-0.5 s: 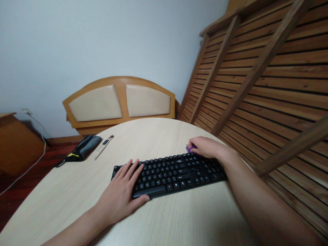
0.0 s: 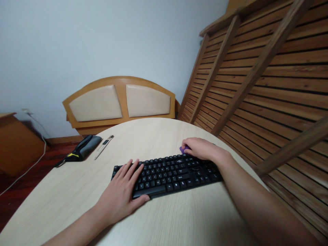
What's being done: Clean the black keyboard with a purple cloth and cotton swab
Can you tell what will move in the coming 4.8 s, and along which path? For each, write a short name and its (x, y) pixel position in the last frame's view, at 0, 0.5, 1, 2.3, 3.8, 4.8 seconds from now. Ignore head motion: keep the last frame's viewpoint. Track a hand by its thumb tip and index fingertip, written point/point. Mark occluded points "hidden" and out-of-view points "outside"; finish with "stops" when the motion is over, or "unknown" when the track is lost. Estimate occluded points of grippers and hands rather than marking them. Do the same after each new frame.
purple cloth: (183, 149) (187, 151) (174, 152) (157, 199) (128, 168) (121, 164)
black wired keyboard: (173, 174) (173, 173) (172, 173) (169, 174) (175, 168) (178, 166)
right hand: (186, 151)/(184, 151) (188, 152)/(186, 152) (174, 149)/(173, 150) (158, 187)/(158, 187) (167, 187)/(162, 161) (167, 183)/(163, 160)

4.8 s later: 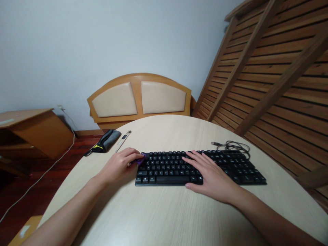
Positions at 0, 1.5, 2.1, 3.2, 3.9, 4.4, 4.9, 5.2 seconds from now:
purple cloth: (140, 159) (142, 175) (145, 158) (144, 163) (142, 172) (139, 175) (145, 158) (145, 159)
left hand: (135, 161)/(144, 159) (140, 175)/(147, 174) (138, 160)/(148, 154) (137, 168)/(148, 166) (135, 176)/(145, 176) (137, 175)/(147, 173) (139, 160)/(148, 154) (139, 161)/(148, 154)

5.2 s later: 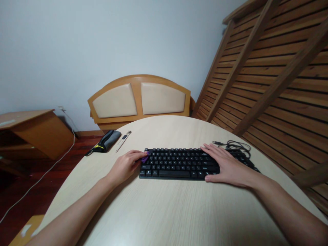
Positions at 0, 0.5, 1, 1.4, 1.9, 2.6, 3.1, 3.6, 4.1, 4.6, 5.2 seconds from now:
purple cloth: (145, 158) (144, 164) (144, 171) (147, 171) (142, 155) (146, 159) (148, 162) (151, 173) (146, 161) (147, 159) (150, 165)
left hand: (139, 160)/(148, 154) (139, 167)/(149, 161) (140, 175)/(149, 172) (144, 178)/(152, 175) (139, 159)/(146, 153) (142, 159)/(150, 154) (144, 165)/(152, 160) (149, 177)/(156, 173) (143, 163)/(151, 157) (145, 160)/(150, 156) (147, 168)/(153, 164)
right hand: (204, 178)/(200, 148) (203, 177)/(199, 149) (204, 177)/(198, 149) (204, 178)/(198, 149) (203, 177)/(197, 149) (202, 178)/(196, 150) (202, 178)/(196, 150) (202, 179)/(197, 151) (202, 179)/(196, 150) (201, 182)/(194, 153) (202, 183)/(194, 153)

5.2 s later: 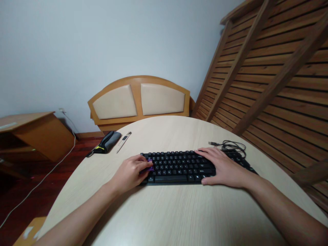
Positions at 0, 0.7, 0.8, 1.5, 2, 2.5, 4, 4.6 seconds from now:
purple cloth: (150, 165) (152, 172) (151, 173) (151, 185) (152, 160) (153, 165) (152, 163) (155, 172)
black wired keyboard: (196, 167) (196, 167) (196, 167) (196, 167) (195, 167) (194, 168) (188, 170) (188, 170)
left hand: (148, 168)/(154, 164) (148, 175)/(156, 172) (148, 176)/(156, 172) (152, 183)/(162, 181) (150, 161)/(155, 158) (152, 168)/(158, 165) (150, 163)/(154, 160) (152, 176)/(160, 173)
right hand: (202, 182)/(194, 153) (202, 182)/(194, 152) (202, 182)/(194, 152) (202, 181)/(194, 152) (201, 183)/(194, 153) (200, 182)/(193, 152) (195, 187)/(188, 155) (195, 186)/(188, 155)

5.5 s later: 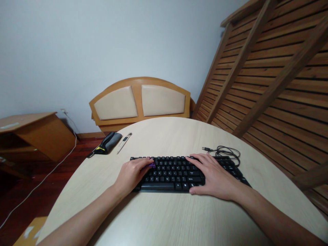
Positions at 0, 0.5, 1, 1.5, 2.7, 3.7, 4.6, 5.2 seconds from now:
purple cloth: (152, 165) (153, 172) (155, 184) (152, 162) (158, 184) (155, 169) (156, 181) (158, 195)
black wired keyboard: (184, 174) (184, 174) (184, 175) (183, 174) (181, 176) (178, 177) stops
left hand: (150, 164)/(153, 161) (153, 176)/(158, 172) (155, 187)/(161, 183) (151, 164)/(154, 158) (159, 189)/(164, 186) (153, 170)/(158, 165) (151, 185)/(160, 179) (157, 197)/(165, 195)
right hand: (191, 191)/(185, 158) (191, 191)/(185, 158) (191, 191)/(185, 158) (189, 191)/(184, 158) (187, 194)/(183, 160) (186, 197)/(180, 161) (196, 196)/(185, 160) (196, 196)/(185, 161)

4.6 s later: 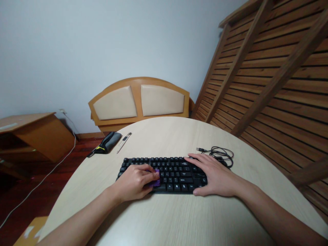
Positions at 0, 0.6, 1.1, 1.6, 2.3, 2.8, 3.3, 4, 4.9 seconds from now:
purple cloth: (156, 179) (158, 192) (158, 168) (156, 167) (159, 184) (160, 192) (153, 165) (158, 171) (160, 178)
left hand: (151, 182)/(160, 177) (157, 194)/(165, 192) (151, 168)/(160, 163) (151, 168)/(158, 163) (158, 187)/(164, 181) (164, 195)/(168, 192) (149, 168)/(158, 161) (154, 173)/(163, 168) (157, 182)/(166, 178)
right hand: (195, 193)/(184, 159) (195, 193)/(184, 159) (191, 194)/(182, 160) (190, 194)/(181, 160) (190, 195)/(182, 160) (191, 195)/(182, 160) (189, 195)/(181, 160) (187, 196)/(180, 161) (194, 199)/(184, 159)

